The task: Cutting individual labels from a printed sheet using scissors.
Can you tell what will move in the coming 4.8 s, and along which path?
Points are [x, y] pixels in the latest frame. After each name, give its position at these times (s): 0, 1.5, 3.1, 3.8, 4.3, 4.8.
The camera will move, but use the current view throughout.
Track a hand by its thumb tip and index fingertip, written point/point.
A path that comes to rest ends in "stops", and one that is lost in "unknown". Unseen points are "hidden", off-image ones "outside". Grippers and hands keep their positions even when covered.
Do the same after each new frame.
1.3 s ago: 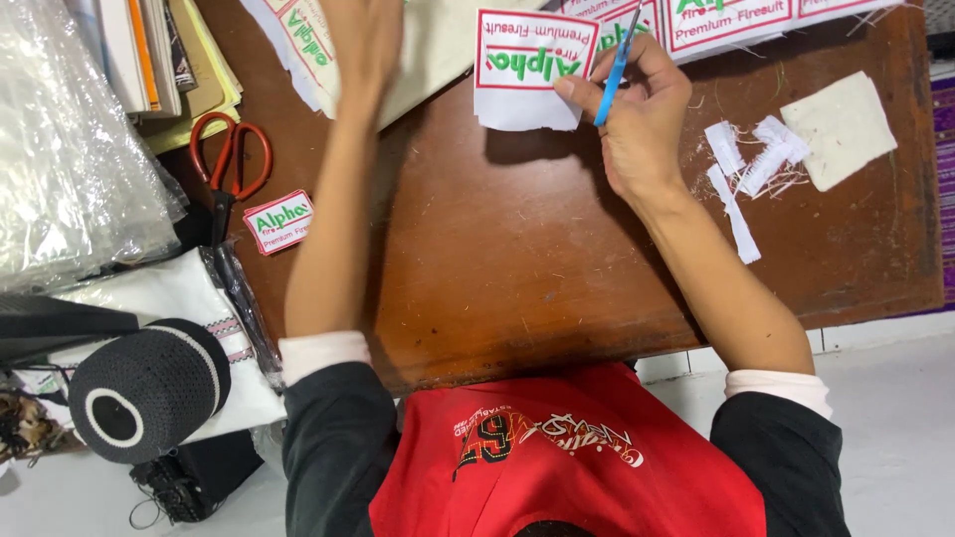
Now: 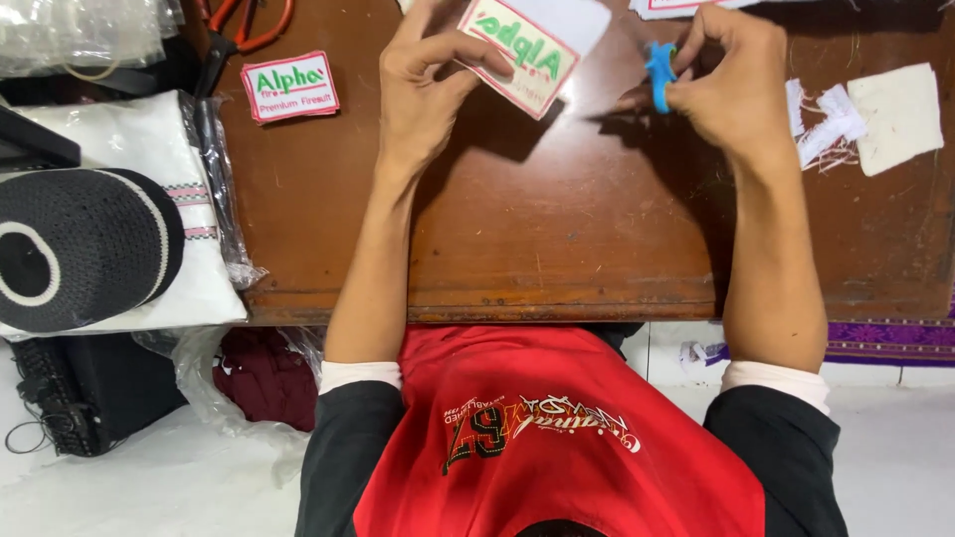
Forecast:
Alpha embroidered label with red border: [525, 51] [493, 54] hidden [480, 92] [484, 88] [468, 92]
small blue-handled scissors: [657, 78] [567, 135] [566, 135] [563, 135] [563, 141] [558, 145]
left hand: [481, 75]/[504, 70] [475, 45]/[478, 48] unknown
right hand: [661, 89]/[683, 74] [544, 182]/[559, 165] [537, 183]/[548, 156] [525, 178]/[544, 162] [524, 192]/[536, 171] [539, 189]/[571, 137]

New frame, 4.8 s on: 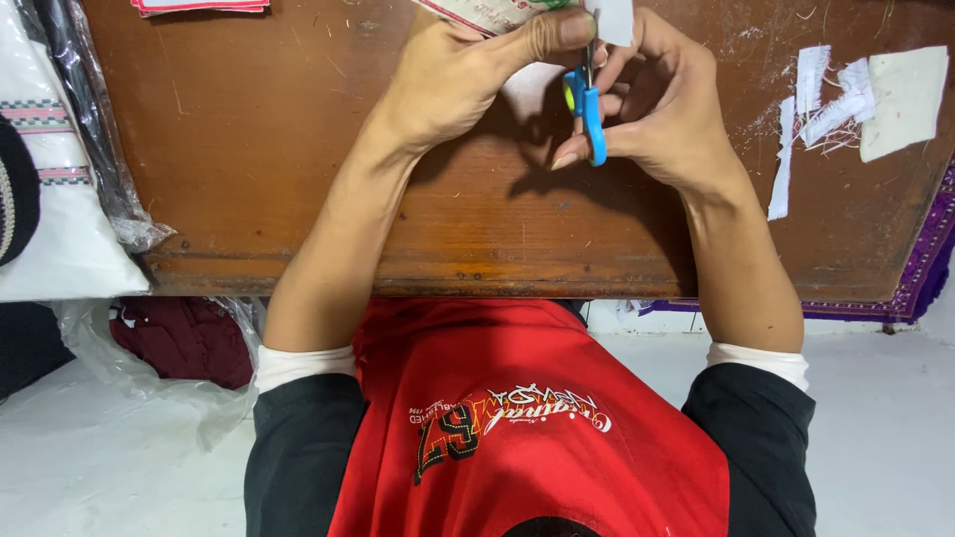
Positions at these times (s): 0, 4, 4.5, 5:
Alpha embroidered label with red border: [489, 12] hidden hidden [534, 14]
right hand: [557, 156]/[605, 92] [543, 148]/[579, 108] stops

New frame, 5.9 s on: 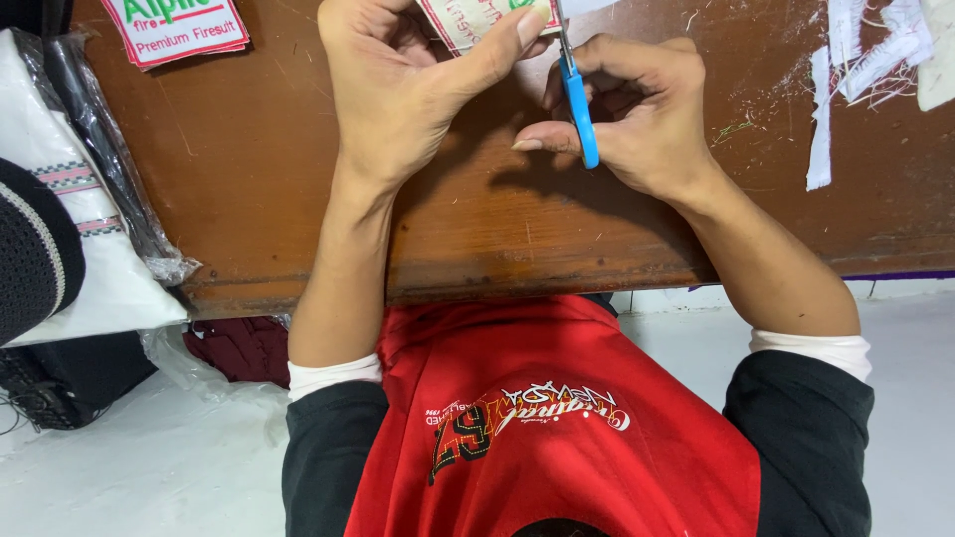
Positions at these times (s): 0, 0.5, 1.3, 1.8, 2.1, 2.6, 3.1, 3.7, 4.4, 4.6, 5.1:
Alpha embroidered label with red border: [477, 19] [475, 18] [476, 24] [478, 24] [479, 24] [483, 26] [487, 26] [488, 31] [491, 35] stops
left hand: [538, 14]/[500, 13] outside/[485, 23] [523, 4]/[490, 41] [528, 8]/[499, 50] [527, 10]/[483, 53] [530, 14]/[488, 51] [535, 18]/[498, 56] [518, 0]/[473, 47] [521, 7]/[473, 60] [523, 10]/[484, 54] [529, 17]/[496, 53]

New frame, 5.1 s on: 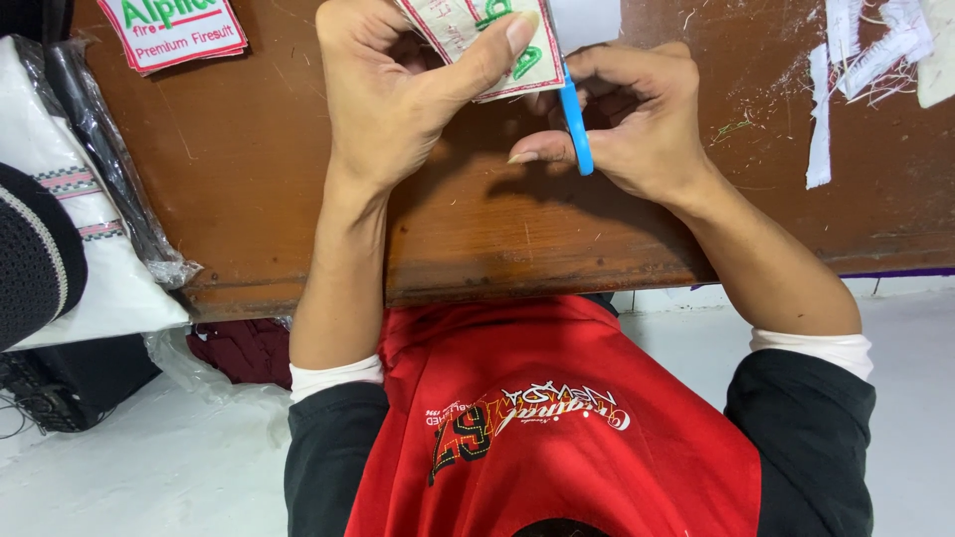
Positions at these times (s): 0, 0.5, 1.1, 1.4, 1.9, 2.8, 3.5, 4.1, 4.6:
Alpha embroidered label with red border: [489, 39] [491, 39] [490, 44] [491, 46] [494, 47] [494, 53] [498, 58] stops
right hand: [516, 163]/[541, 94] [516, 163]/[539, 94] [516, 165]/[536, 90] [517, 164]/[545, 96] [518, 161]/[538, 90] [520, 165]/[542, 101] [515, 165]/[532, 101] [517, 163]/[533, 89] [518, 126]/[533, 91]

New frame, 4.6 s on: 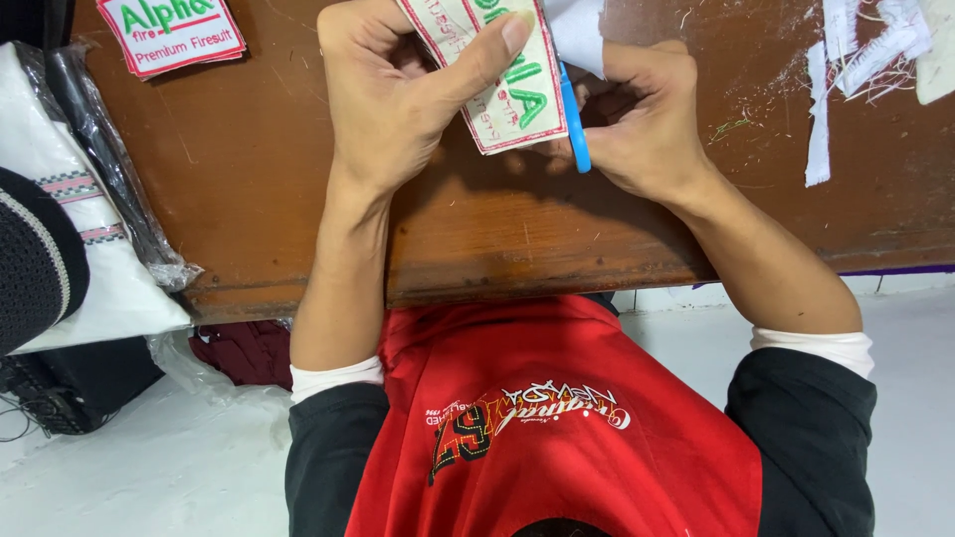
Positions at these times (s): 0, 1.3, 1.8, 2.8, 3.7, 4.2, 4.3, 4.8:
Alpha embroidered label with red border: [495, 66] [501, 69] [506, 73] [502, 80] [506, 83] [507, 93] stops
left hand: [520, 24]/[503, 51] [532, 35]/[512, 62] [532, 34]/[506, 65] [522, 19]/[494, 76] [527, 22]/[504, 66] [524, 18]/[515, 44] [522, 19]/[515, 42] [527, 25]/[525, 37]
right hand: [515, 127]/[529, 92] [518, 131]/[554, 112] [517, 131]/[549, 107] [518, 125]/[551, 108] [516, 126]/[546, 99] stops

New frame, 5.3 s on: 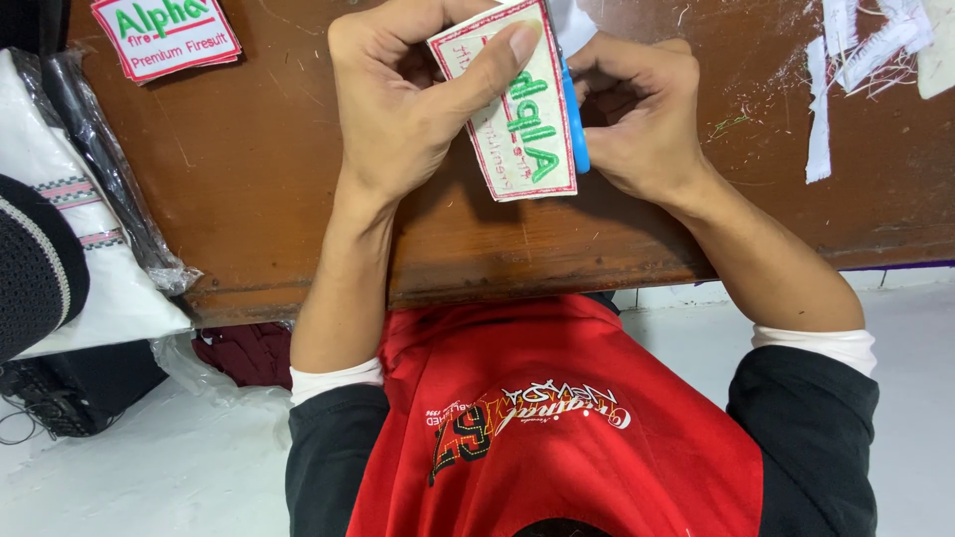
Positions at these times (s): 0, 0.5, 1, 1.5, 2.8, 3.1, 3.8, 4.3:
Alpha embroidered label with red border: [510, 103] [512, 104] [489, 88] [474, 60] [621, 22] [588, 39] [566, 41] [500, 23]
small blue-handled scissors: [571, 100] [573, 95] [583, 84] [592, 12] hidden [758, 31] [739, 35] [700, 47]
left hand: [530, 29]/[529, 32] [536, 36]/[529, 47] [514, 19]/[509, 19] outside/[467, 31] [549, 80]/[575, 97] [518, 44]/outside [449, 74]/outside [580, 27]/[564, 3]
right hand: [513, 123]/[544, 95] [515, 117]/[544, 92] [539, 139]/[557, 73] [551, 36]/outside unknown

